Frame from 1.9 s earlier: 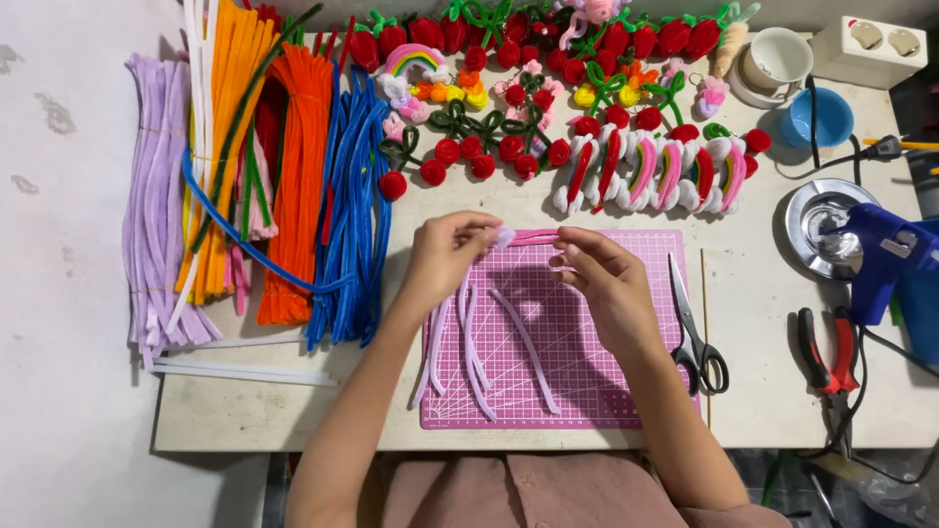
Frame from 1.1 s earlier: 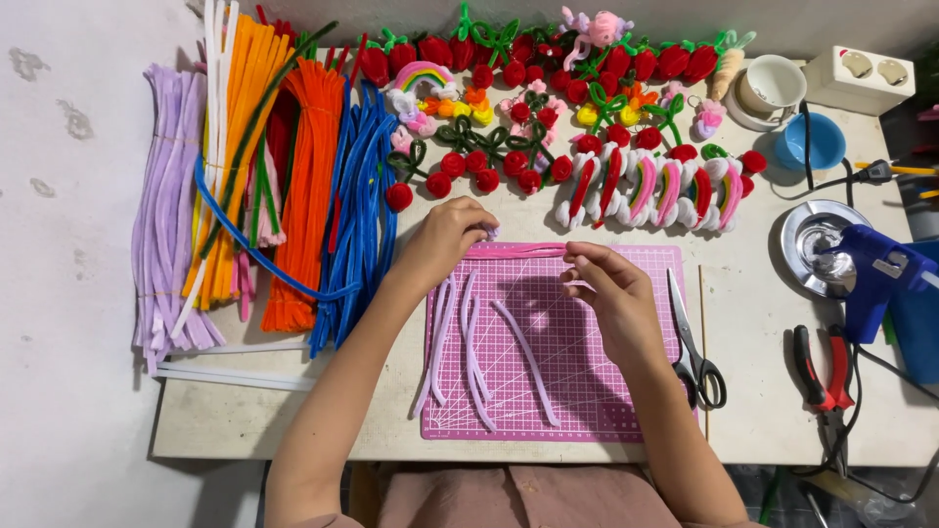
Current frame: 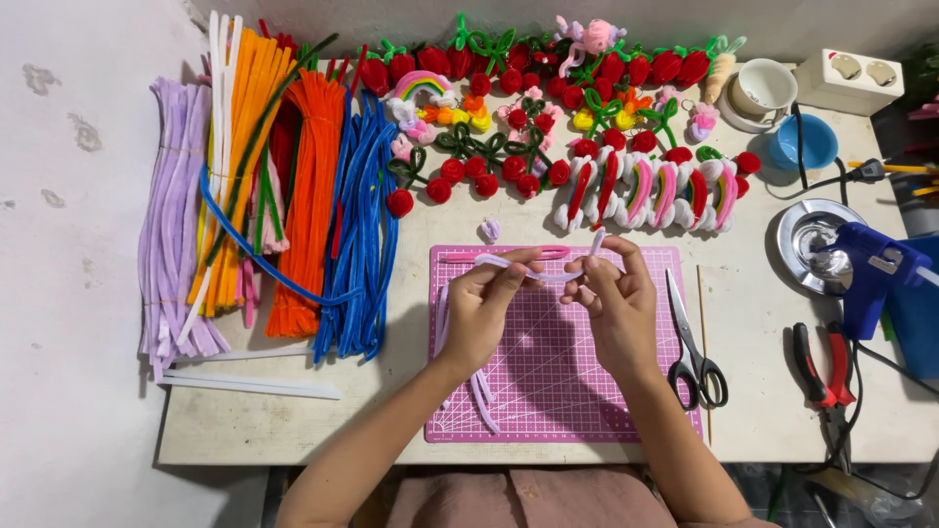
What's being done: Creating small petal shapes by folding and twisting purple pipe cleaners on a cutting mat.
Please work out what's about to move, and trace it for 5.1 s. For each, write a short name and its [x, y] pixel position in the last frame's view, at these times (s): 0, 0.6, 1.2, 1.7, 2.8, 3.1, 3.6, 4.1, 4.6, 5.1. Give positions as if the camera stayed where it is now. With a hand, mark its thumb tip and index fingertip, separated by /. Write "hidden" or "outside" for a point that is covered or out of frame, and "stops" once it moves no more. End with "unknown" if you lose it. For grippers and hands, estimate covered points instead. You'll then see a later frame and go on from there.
purple pipe cleaner: [546, 277] [543, 277] [591, 262] [593, 291] [573, 315] [567, 318] [565, 290] [567, 289] [562, 288] [558, 288]
left hand: [521, 265]/[538, 255] [530, 276]/[531, 263] [553, 308]/[562, 305] [531, 288]/[515, 276] [548, 295]/[537, 275] [543, 295]/[533, 263] [544, 298]/[542, 288] [536, 285]/[536, 279] [531, 286]/[533, 284] [540, 302]/[542, 279]
right hand: [592, 262]/[597, 242] [559, 283]/[550, 274] [592, 264]/[595, 247] [564, 288]/[583, 285] [550, 297]/[585, 327] [541, 304]/[581, 325] [553, 292]/[579, 277] [550, 289]/[566, 286] [535, 295]/[548, 282] [548, 294]/[559, 278]

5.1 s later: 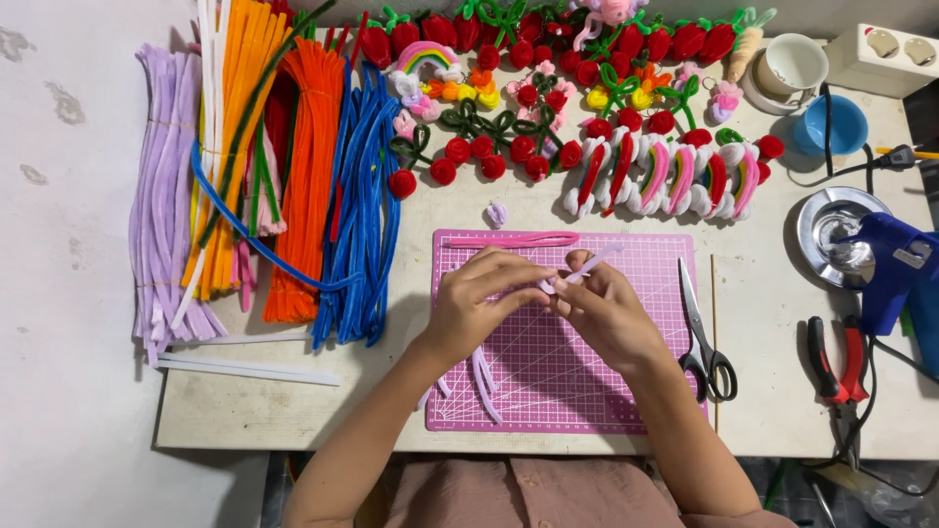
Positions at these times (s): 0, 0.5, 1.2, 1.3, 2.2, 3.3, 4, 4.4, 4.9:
purple pipe cleaner: [569, 279] [559, 296] [566, 284] [565, 282] [556, 297] [547, 277] [543, 281] [543, 281] [535, 280]
left hand: [549, 293]/[553, 268] [550, 305]/[538, 295] [540, 273]/[552, 281] [542, 286]/[547, 283] [543, 286]/[537, 295] [536, 268]/[526, 254] [543, 282]/[521, 257] [538, 282]/[518, 249] [542, 291]/[529, 257]
right hand: [557, 283]/[568, 266] [547, 307]/[554, 285] [560, 283]/[590, 278] [559, 282]/[588, 276] [552, 299]/[564, 312] [578, 300]/[565, 304] [583, 291]/[579, 287] [567, 285]/[563, 278] [551, 272]/[548, 262]

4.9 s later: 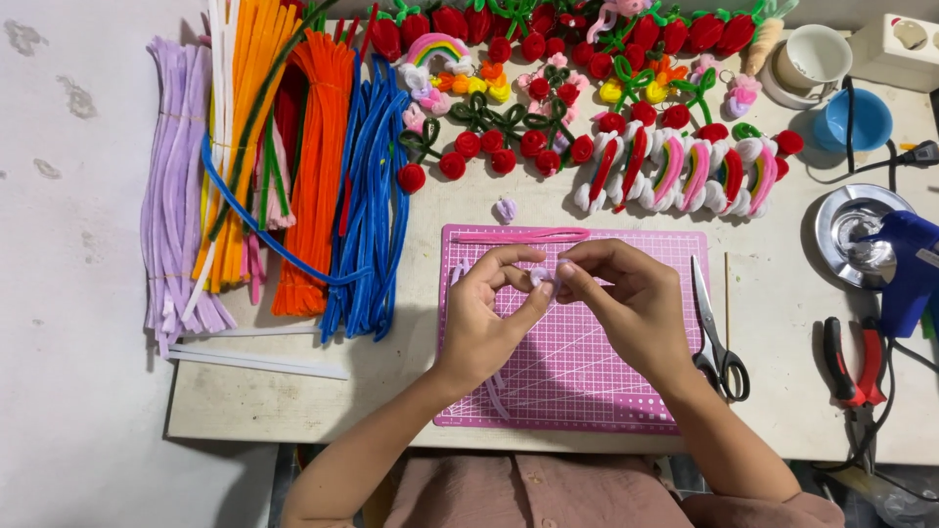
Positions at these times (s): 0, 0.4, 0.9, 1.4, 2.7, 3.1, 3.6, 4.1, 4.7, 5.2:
purple pipe cleaner: [546, 277] [545, 278] [541, 276] [540, 277] [543, 279] [543, 275] [537, 288] [537, 294] [544, 308] [543, 328]
left hand: [553, 288]/[541, 253] [536, 281]/[522, 247] [541, 276]/[525, 250] [541, 288]/[524, 260] [542, 290]/[521, 275] [534, 285]/[511, 267] [536, 301]/[516, 262] [532, 308]/[512, 269] [535, 329]/[515, 285] [537, 345]/[520, 292]
right hand: [562, 269]/[559, 258] [568, 274]/[552, 257] [555, 287]/[550, 267] [554, 272]/[556, 265] [560, 270]/[558, 267] [557, 281]/[552, 249] [568, 294]/[560, 298] [556, 301]/[569, 301] [565, 333]/[543, 281] [559, 348]/[558, 345]

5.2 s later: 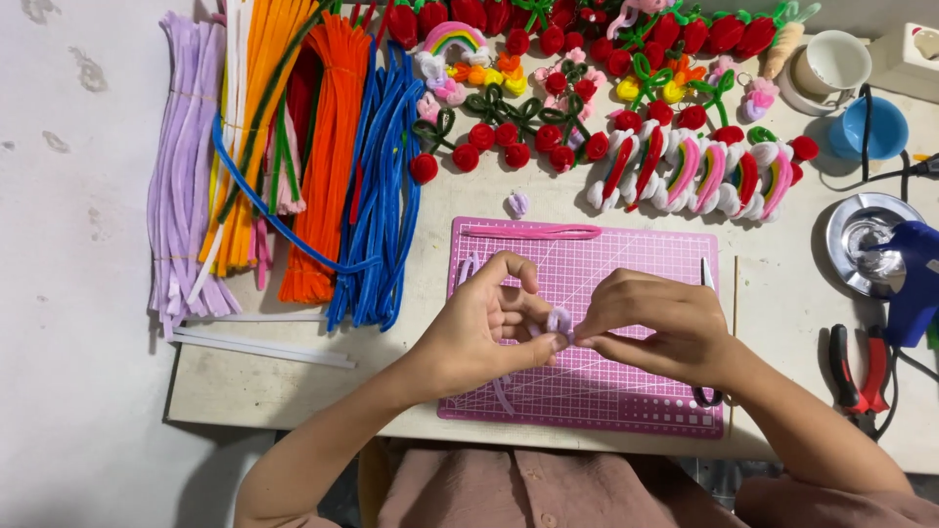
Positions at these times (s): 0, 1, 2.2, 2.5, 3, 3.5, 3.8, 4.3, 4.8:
purple pipe cleaner: [559, 324] [563, 296] [557, 278] [559, 275] [571, 268] [572, 262] [566, 266] [576, 265] [561, 267]
left hand: [551, 342]/[536, 287] [557, 314]/[525, 272] [555, 290]/[536, 256] [551, 285]/[529, 250] [560, 287]/[540, 240] [559, 279]/[555, 256] [566, 275]/[546, 242] [571, 274]/[567, 258] [562, 277]/[557, 259]
right hand: [575, 345]/[575, 342] [579, 295]/[566, 279] [571, 284]/[562, 257] [571, 286]/[560, 245] [563, 279]/[555, 250] [575, 265]/[576, 255] [571, 269]/[568, 264] [577, 269]/[582, 250] [567, 272]/[564, 243]

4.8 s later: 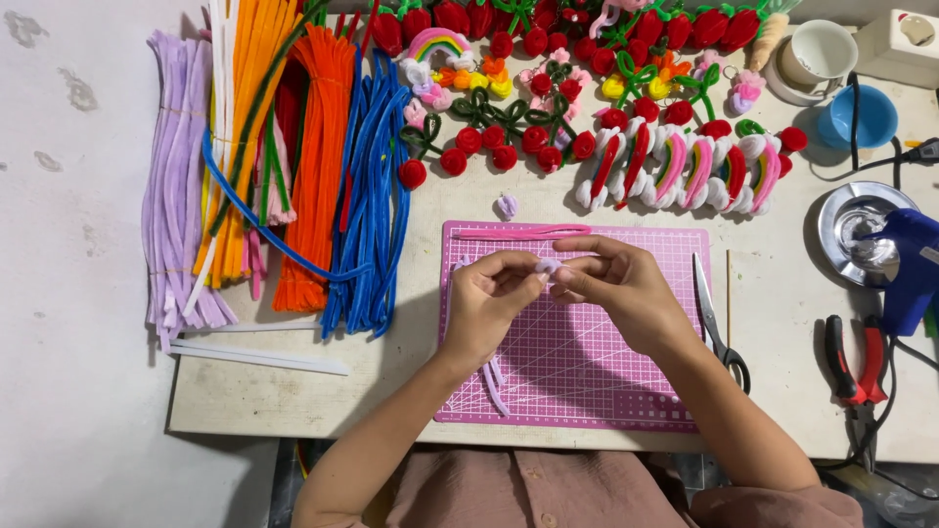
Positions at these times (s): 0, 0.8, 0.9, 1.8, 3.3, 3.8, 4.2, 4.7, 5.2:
purple pipe cleaner: [549, 268] [533, 260] [531, 259] [546, 273] [533, 260] [540, 265] [550, 252] [549, 264] [544, 267]
left hand: [549, 279]/[544, 261] [535, 265]/[536, 257] [534, 265]/[535, 256] [540, 267]/[547, 267] [523, 262]/[527, 256] [533, 262]/[533, 263] [543, 271]/[541, 252] [538, 269]/[537, 257] [535, 266]/[535, 255]
right hand: [554, 274]/[552, 244] [556, 266]/[542, 267] [565, 273]/[546, 272] [562, 319]/[547, 316] [555, 262]/[547, 261] [541, 272]/[541, 267] [555, 263]/[553, 260] [546, 273]/[552, 265] [541, 279]/[539, 259]

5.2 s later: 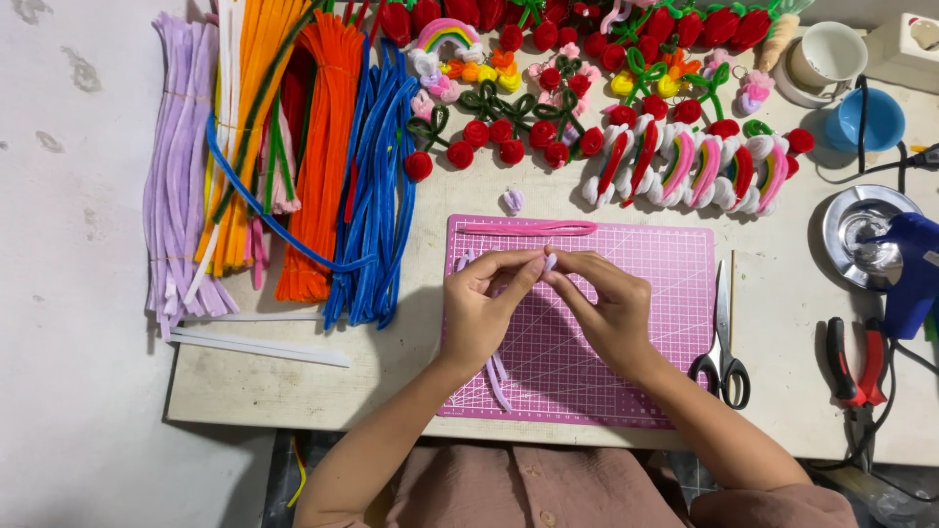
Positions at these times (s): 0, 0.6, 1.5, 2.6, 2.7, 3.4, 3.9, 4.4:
purple pipe cleaner: [550, 264] [573, 357] [563, 276] [553, 276] [548, 272] [546, 269] [550, 273] [557, 274]
left hand: [543, 263]/[542, 251] [525, 257]/[528, 240] [564, 293]/[563, 268] [555, 280]/[554, 263] [548, 270]/[551, 257] [538, 270]/[538, 254] [545, 276]/[546, 263] [553, 274]/[549, 268]
right hand: [548, 275]/[546, 255] [570, 273]/[560, 261] [573, 272]/[561, 258] [560, 276]/[557, 267] [564, 269]/[550, 261] [567, 279]/[544, 269] [556, 277]/[545, 270] [554, 275]/[552, 276]

